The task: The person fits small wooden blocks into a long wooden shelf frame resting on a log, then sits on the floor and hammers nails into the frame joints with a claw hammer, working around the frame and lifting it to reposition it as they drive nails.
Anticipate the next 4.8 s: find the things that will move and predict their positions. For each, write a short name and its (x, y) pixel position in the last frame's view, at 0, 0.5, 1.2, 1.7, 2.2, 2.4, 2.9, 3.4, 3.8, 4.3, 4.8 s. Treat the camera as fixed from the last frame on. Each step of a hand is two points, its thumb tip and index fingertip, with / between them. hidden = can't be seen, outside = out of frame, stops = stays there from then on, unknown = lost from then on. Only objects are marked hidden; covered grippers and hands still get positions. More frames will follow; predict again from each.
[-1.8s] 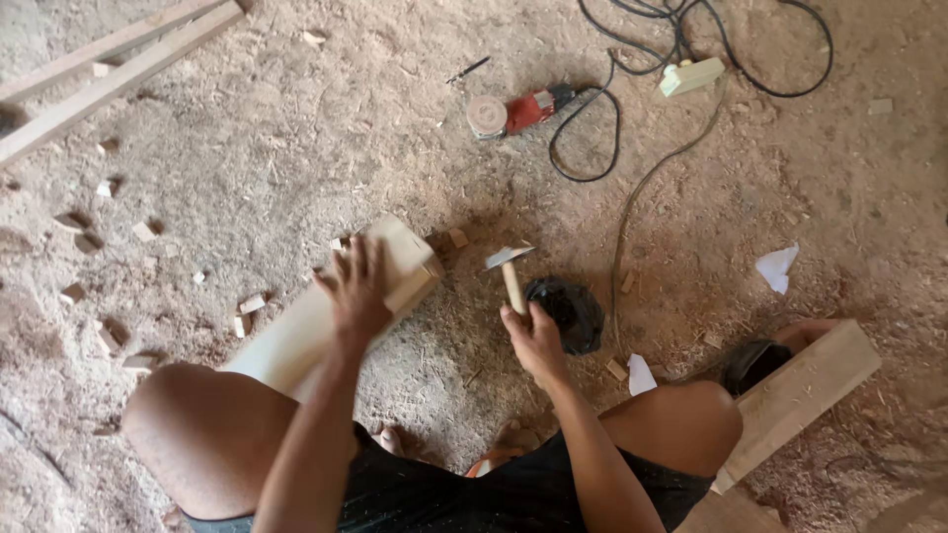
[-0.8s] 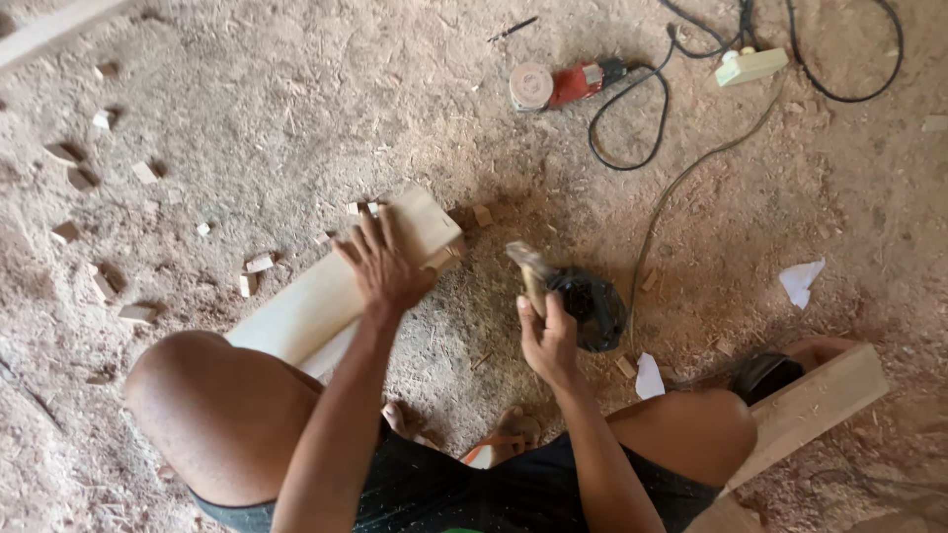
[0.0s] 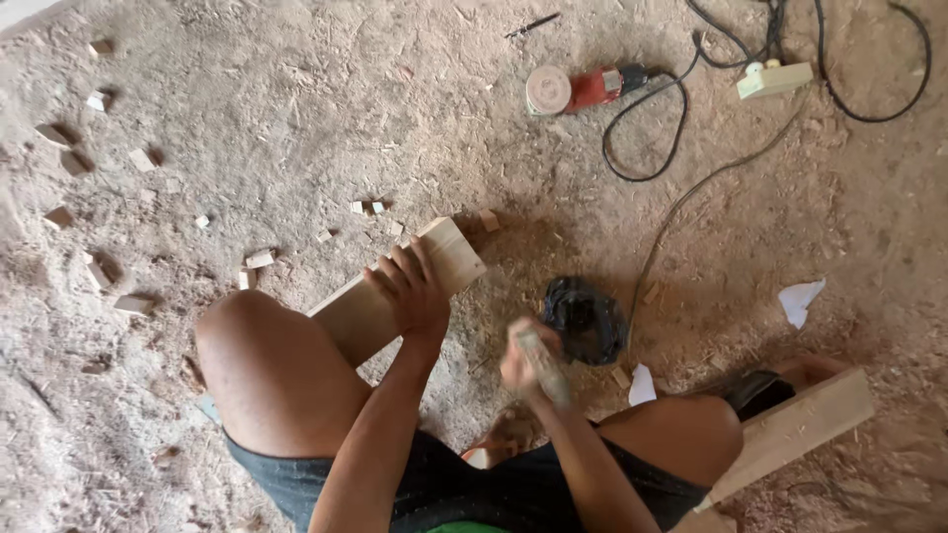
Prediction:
claw hammer with wooden handle: (542, 367) (495, 285) (507, 299) (505, 326) (505, 326) (505, 326) (498, 308) (520, 265) (490, 258) (482, 243) (475, 261)
long wooden shelf frame: (363, 314) (367, 309) (373, 312) (368, 303) (383, 302) (383, 302) (361, 305) stops
small metal nail: hidden hidden hidden hidden hidden (525, 277) (438, 219) (448, 216) (448, 216) (456, 214) hidden
left hand: (425, 274)/(410, 241) (426, 271)/(413, 234) (441, 278)/(413, 231) (465, 279)/(427, 196) (491, 274)/(475, 238) (521, 289)/(528, 273) (438, 212)/(439, 215) (446, 221)/(444, 214) (447, 224)/(446, 215) (450, 226)/(451, 217) (435, 244)/(432, 198)
right hand: (514, 332)/(517, 324) (495, 304)/(509, 308) (514, 308)/(516, 330) (566, 301)/(565, 297) (576, 286)/(579, 283) (540, 279)/(533, 282) (487, 317)/(511, 304) (511, 292)/(512, 296) (494, 293)/(508, 261) (491, 282)/(501, 246) (497, 286)/(507, 252)

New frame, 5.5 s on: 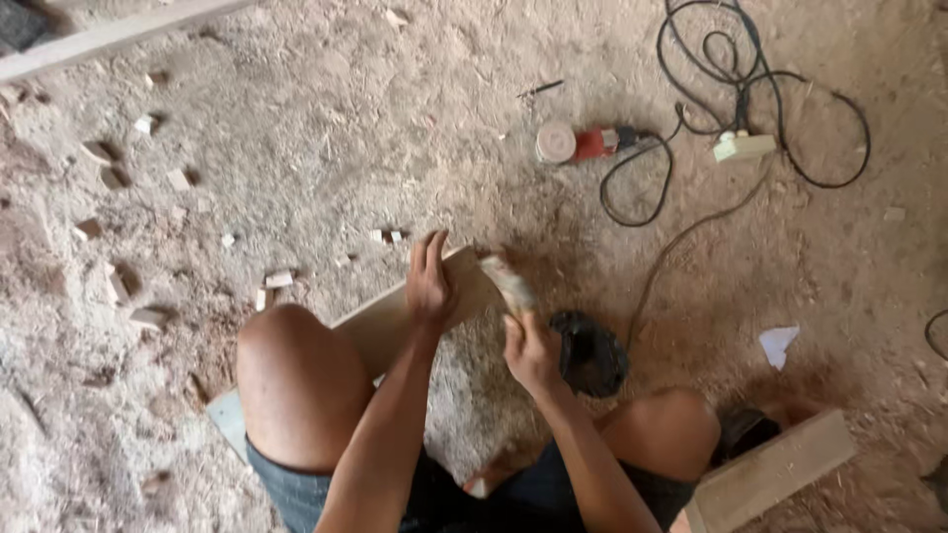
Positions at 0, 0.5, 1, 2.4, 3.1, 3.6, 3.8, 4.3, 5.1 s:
claw hammer with wooden handle: (512, 289) (504, 274) (520, 335) (524, 354) (534, 319) (524, 296) (500, 298) (491, 304) (509, 294)
long wooden shelf frame: (376, 329) (383, 328) (378, 334) (373, 354) (370, 353) (367, 354) (359, 354) stops
left hand: (438, 263)/(443, 229) (447, 267)/(449, 233) (415, 332)/(386, 312) (377, 341)/(372, 314) (365, 331)/(381, 309) (383, 322)/(375, 308) (378, 319)/(370, 317) (379, 317)/(374, 316) (374, 309)/(373, 315)
right hand: (511, 312)/(522, 279) (521, 312)/(528, 278) (536, 355)/(541, 358) (538, 372)/(545, 374) (541, 340)/(545, 331) (514, 317)/(508, 312) (504, 318)/(501, 307) stops

